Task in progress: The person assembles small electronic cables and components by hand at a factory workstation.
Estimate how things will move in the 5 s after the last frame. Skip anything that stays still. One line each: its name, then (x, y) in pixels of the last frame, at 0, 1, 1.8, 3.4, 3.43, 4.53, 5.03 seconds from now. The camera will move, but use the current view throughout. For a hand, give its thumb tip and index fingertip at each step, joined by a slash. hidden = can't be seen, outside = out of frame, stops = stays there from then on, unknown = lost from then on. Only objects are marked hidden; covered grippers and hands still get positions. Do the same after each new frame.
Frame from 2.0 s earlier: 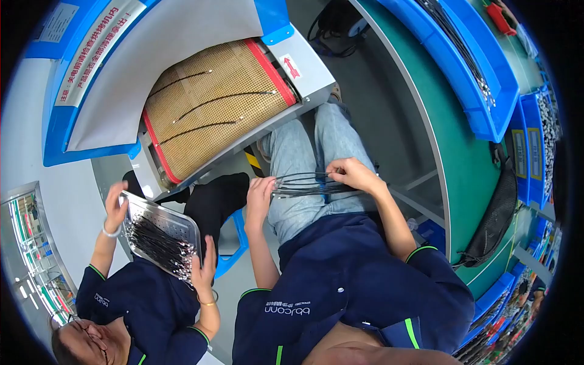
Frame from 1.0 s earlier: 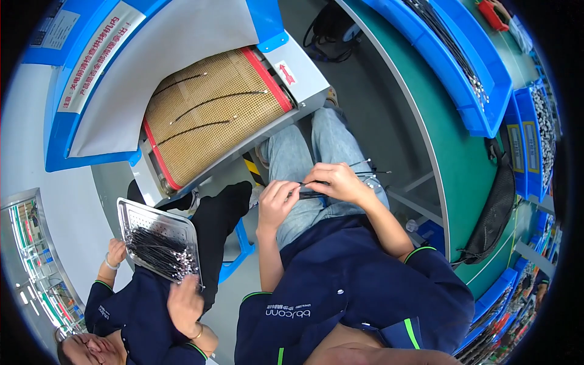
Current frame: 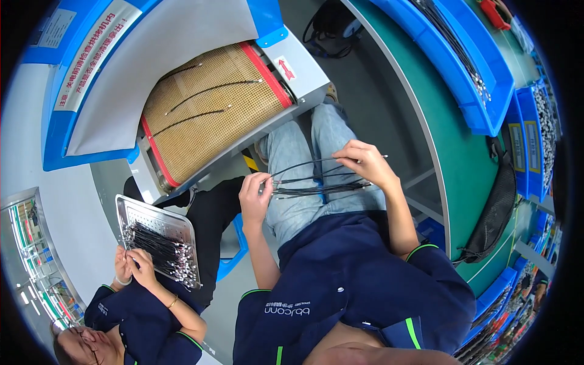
black cable with metal ends: (324, 160) (289, 164) (285, 169) (217, 95) stops
left hand: (270, 179)/(267, 176) (268, 170)/(269, 164) (261, 175)/(262, 169) (178, 128)/(180, 124) (177, 129)/(179, 124) (272, 183)/(274, 178) (279, 188)/(276, 185)
right hand: (340, 161)/(336, 155) (338, 158)/(338, 152) (338, 164)/(338, 159) (325, 188)/(323, 181) (322, 187)/(320, 180) (319, 174)/(317, 171) (316, 172)/(315, 168)

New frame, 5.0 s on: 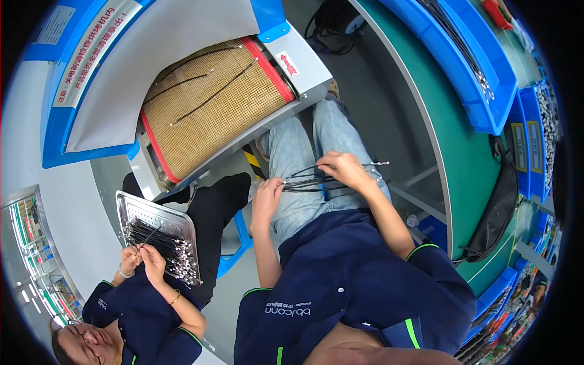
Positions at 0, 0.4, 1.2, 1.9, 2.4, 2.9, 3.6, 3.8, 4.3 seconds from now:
black cable with metal ends: (328, 165) (330, 164) (361, 164) (359, 170) (359, 168) (334, 162) (325, 162) stops
left hand: (283, 184)/(280, 181) (284, 175)/(280, 173) (331, 182)/(328, 178) (331, 180)/(331, 176) (332, 179)/(333, 175) (298, 180)/(299, 177) (284, 184)/(283, 181) (281, 184)/(280, 182) (276, 187)/(275, 185)
right hand: (322, 167)/(320, 164) (327, 165)/(325, 161) (343, 179)/(342, 174) (344, 178)/(342, 173) (349, 176)/(348, 172) (383, 157)/(383, 151) (387, 155)/(387, 150) stops

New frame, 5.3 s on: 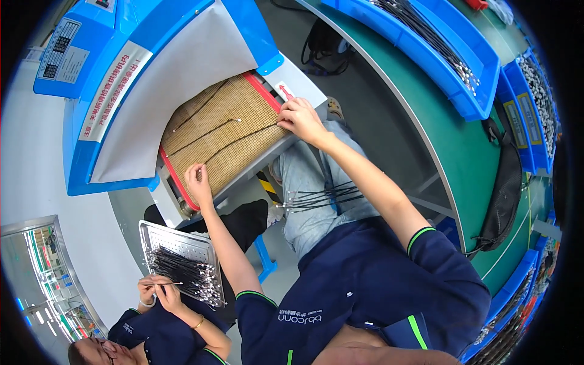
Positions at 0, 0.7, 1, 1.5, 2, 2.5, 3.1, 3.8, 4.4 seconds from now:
black cable with metal ends: hidden hidden hidden hidden (339, 176) (338, 200) (328, 191) (318, 171) (315, 167)
bunch of black cables: (324, 196) (324, 196) (336, 185) (333, 191) (332, 195) stops
left hand: (203, 165)/(200, 164) (269, 161)/(267, 155) (306, 177)/(305, 169) (306, 180)/(305, 176) (300, 189)/(300, 185) (286, 216)/(287, 213) (280, 207)/(281, 205) (272, 189)/(273, 189) (276, 187)/(278, 188)
right hand: (280, 123)/(281, 118) (342, 171)/(341, 166) (343, 176)/(343, 171) (343, 174)/(344, 172) (345, 174)/(343, 172) (352, 200)/(350, 196) (346, 190)/(344, 185) (342, 164)/(340, 161) (335, 161)/(333, 157)

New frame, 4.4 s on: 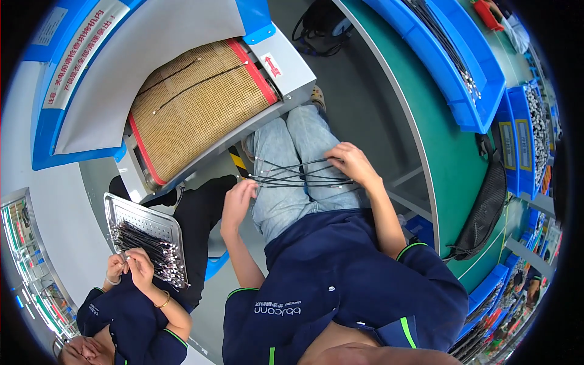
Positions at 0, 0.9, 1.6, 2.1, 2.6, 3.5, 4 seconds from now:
black cable with metal ends: (304, 164) (318, 165) (298, 170) (288, 176) (287, 175) (308, 169) (313, 172)
left hand: (252, 184)/(255, 185) (274, 189)/(275, 188) (260, 190)/(257, 186) (250, 194)/(246, 190) (247, 192)/(245, 190) (245, 195)/(244, 192) (248, 198)/(247, 196)
right hand: (330, 160)/(328, 155) (280, 183)/(277, 177) (271, 190)/(268, 184) (263, 191)/(262, 184) (289, 178)/(286, 173) (359, 156)/(358, 151) (363, 161)/(366, 158)

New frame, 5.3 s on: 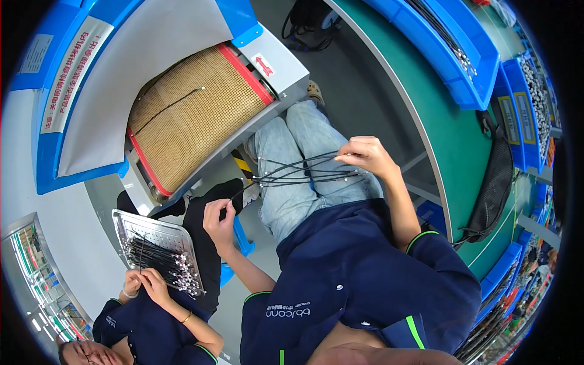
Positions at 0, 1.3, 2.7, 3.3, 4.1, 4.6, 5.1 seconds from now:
black cable with metal ends: (282, 167) (195, 94) stops
black cable with metal ends: hidden hidden (300, 174) (324, 163) (333, 160) stops
left hand: (228, 201)/(226, 199) (129, 150)/(126, 147) (251, 183)/(244, 171) (279, 183)/(281, 180) (292, 178)/(291, 174) (287, 177)/(286, 175) (293, 176)/(289, 173)
right hand: (338, 159)/(341, 153) (237, 106)/(236, 97) (290, 176)/(289, 172) (292, 182)/(287, 177) (304, 175)/(302, 170) (308, 169)/(305, 164) (304, 174)/(300, 168)

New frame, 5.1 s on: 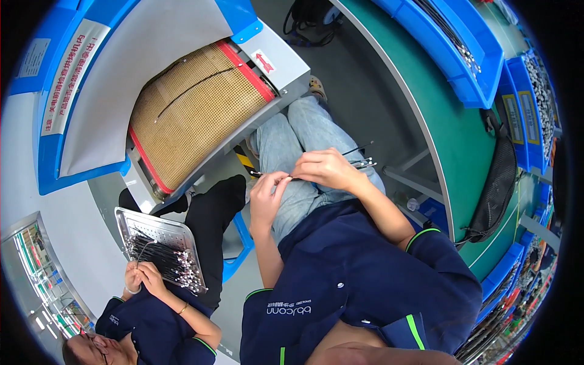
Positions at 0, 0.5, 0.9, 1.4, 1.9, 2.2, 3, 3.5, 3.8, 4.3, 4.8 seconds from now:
black cable with metal ends: (328, 162) (329, 162) (324, 164) (291, 159) (288, 157) (287, 162) (283, 166) (227, 134) (190, 123) (190, 114) (190, 114)
left hand: (287, 179)/(282, 176) (285, 179)/(283, 177) (282, 180)/(281, 177) (247, 190)/(244, 187) (239, 194)/(236, 192) (236, 195)/(234, 193) (226, 196)/(223, 194) (164, 184)/(162, 184) (136, 179)/(134, 178) (130, 170)/(127, 165) (213, 173)/(212, 164)
right hand: (297, 178)/(294, 172) (296, 178)/(294, 172) (300, 174)/(295, 169) (332, 149)/(332, 143) (340, 142)/(339, 137) (341, 142)/(340, 138) (334, 150)/(335, 147) (265, 125)/(267, 118) (207, 108)/(210, 101) (243, 132)/(244, 127) (296, 180)/(297, 174)

